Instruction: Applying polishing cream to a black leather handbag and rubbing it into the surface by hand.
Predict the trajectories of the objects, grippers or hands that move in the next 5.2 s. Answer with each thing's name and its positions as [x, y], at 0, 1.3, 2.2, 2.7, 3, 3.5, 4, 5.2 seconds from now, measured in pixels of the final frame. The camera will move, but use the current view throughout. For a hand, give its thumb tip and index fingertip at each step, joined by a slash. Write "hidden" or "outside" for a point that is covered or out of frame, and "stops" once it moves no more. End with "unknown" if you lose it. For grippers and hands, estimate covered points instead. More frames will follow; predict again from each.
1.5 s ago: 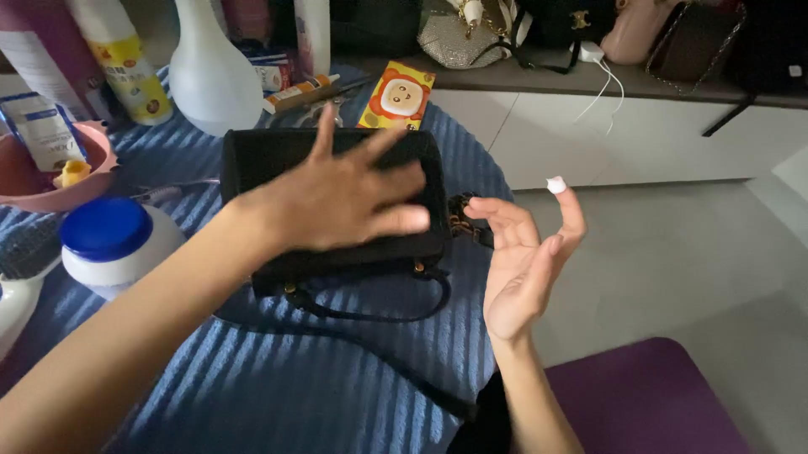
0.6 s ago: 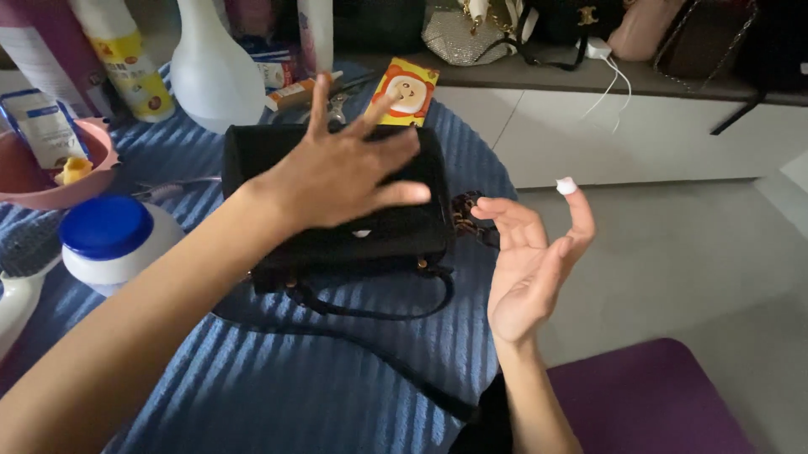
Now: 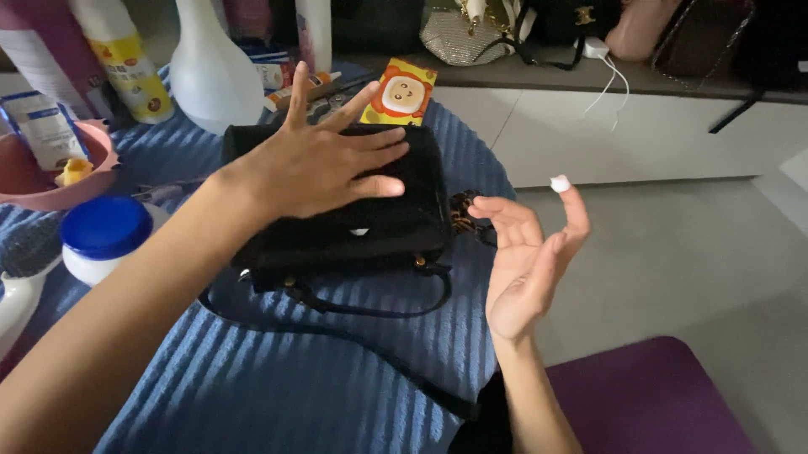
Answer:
left hand: [398, 196]/[410, 143] [390, 205]/[421, 213] [451, 243]/[445, 187] [402, 219]/[295, 153] [381, 177]/[273, 198] [496, 181]/[435, 133] [427, 235]/[325, 212] [502, 310]/[458, 221]
right hand: [559, 236]/[556, 189] [559, 239]/[555, 186] [560, 238]/[556, 186] [564, 242]/[562, 191] [572, 243]/[566, 190] [568, 243]/[566, 189] [573, 243]/[570, 188] [575, 248]/[575, 191]

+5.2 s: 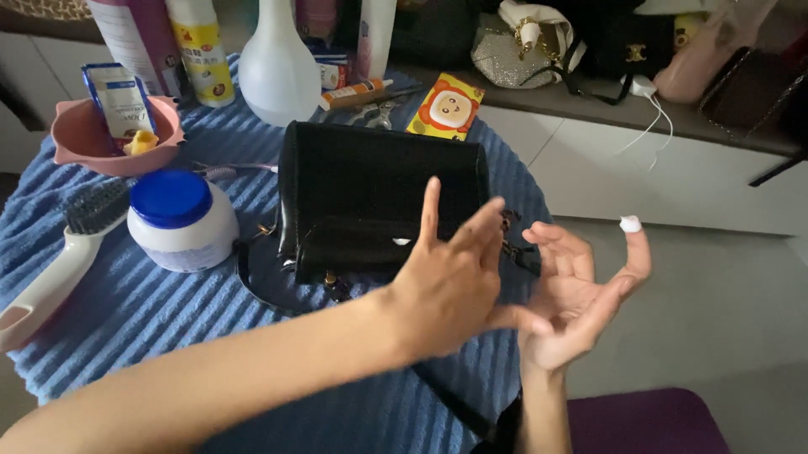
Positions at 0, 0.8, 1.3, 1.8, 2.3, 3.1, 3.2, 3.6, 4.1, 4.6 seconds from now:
left hand: [538, 334]/[499, 240] [388, 272]/[391, 215] [414, 243]/[416, 223] [378, 257]/[402, 226] [390, 251]/[391, 213] [489, 257]/[472, 187] [495, 265]/[462, 214] [508, 311]/[449, 322] [496, 274]/[423, 299] [498, 276]/[445, 260]

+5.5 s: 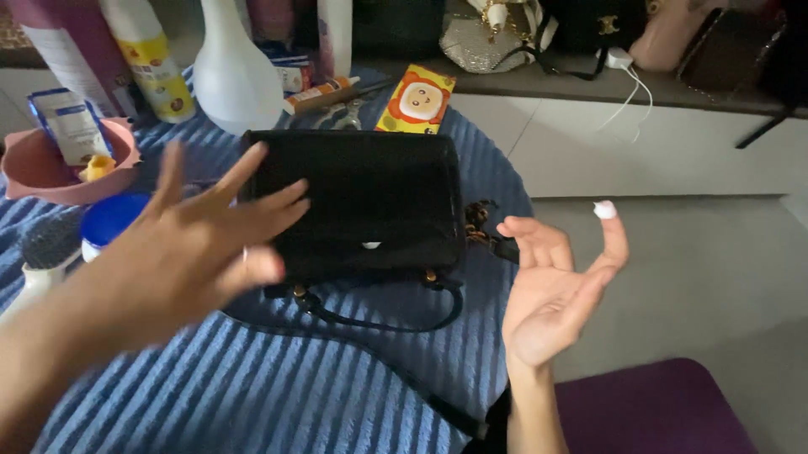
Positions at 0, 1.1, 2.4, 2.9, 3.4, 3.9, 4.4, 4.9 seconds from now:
left hand: [282, 262]/[307, 204] [219, 270]/[271, 246] [421, 253]/[445, 220] [333, 328]/[291, 225] [517, 346]/[500, 260] [400, 358]/[322, 239] [431, 339]/[381, 242] [440, 368]/[385, 245]
right hand: [609, 274]/[603, 211] [611, 284]/[605, 219] [610, 288]/[604, 224] [620, 305]/[622, 236] [619, 294]/[612, 229] stops

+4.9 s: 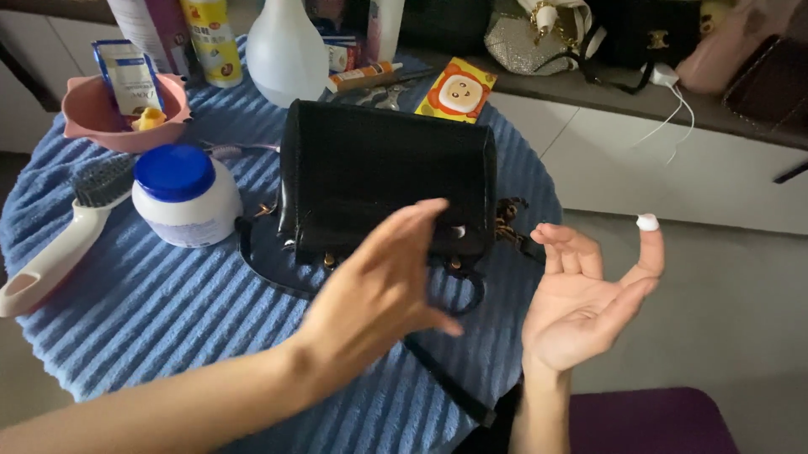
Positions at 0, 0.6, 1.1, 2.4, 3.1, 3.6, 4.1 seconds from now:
left hand: [460, 344]/[422, 217] [507, 365]/[484, 234] [436, 340]/[317, 222] [440, 320]/[361, 211] [450, 315]/[378, 222] [372, 357]/[315, 232] [490, 379]/[493, 256]
right hand: [650, 283]/[648, 221] [647, 283]/[640, 220] [650, 285]/[644, 220] [641, 284]/[636, 220] [641, 279]/[632, 218] stops

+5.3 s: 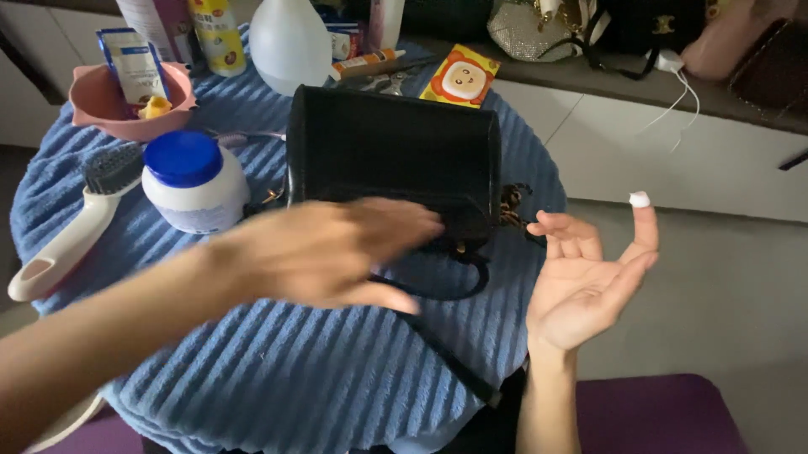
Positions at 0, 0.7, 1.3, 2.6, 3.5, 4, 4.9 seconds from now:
left hand: [397, 317]/[420, 233] [495, 329]/[496, 226] [515, 304]/[462, 197] [509, 343]/[455, 237] [532, 316]/[494, 226] [465, 283]/[379, 196] [531, 309]/[462, 206]

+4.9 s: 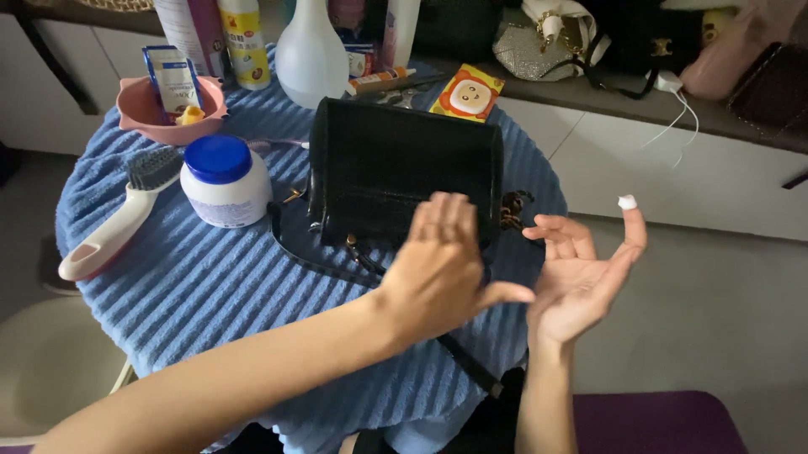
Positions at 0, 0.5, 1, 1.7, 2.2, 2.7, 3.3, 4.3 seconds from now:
left hand: [528, 299]/[465, 205] [425, 280]/[352, 189] [420, 309]/[386, 216] [408, 321]/[438, 236] [446, 329]/[437, 221] [422, 301]/[373, 204] [435, 289]/[361, 203] [470, 299]/[404, 197]

